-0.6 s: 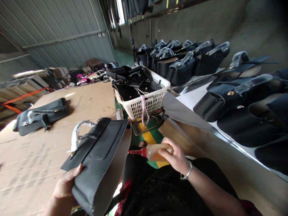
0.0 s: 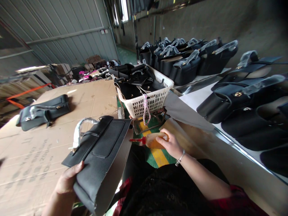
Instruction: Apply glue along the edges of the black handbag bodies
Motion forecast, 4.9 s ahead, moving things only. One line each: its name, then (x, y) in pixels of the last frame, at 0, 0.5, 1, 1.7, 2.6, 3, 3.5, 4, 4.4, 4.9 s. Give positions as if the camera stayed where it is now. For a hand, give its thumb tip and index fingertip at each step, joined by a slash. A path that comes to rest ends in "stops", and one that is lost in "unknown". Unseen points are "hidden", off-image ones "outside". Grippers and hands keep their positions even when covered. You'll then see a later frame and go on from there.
black handbag body with wrapped handle: (99, 157) (101, 157) (103, 156) (104, 156) (104, 155) (104, 155) (101, 148) (95, 142) (96, 141) (98, 151)
glue squeeze bottle with red nozzle: (153, 140) (154, 163) (155, 178) (155, 189) (154, 187) (157, 166) (157, 180) (154, 161) (153, 168) (164, 164)
left hand: (87, 166)/(91, 161) (87, 161)/(95, 153) (92, 162)/(97, 162) (92, 161)/(99, 158) (95, 163)/(101, 161) (95, 163)/(100, 160) (93, 163)/(91, 158) (90, 164)/(85, 158) (92, 163)/(87, 158) (86, 161)/(88, 159)
right hand: (156, 137)/(161, 138) (158, 158)/(161, 158) (159, 172)/(164, 173) (160, 182)/(165, 183) (160, 180)/(164, 181) (162, 163)/(165, 162) (162, 175)/(164, 173) (157, 158)/(161, 157) (156, 164)/(159, 162) (168, 159)/(169, 159)

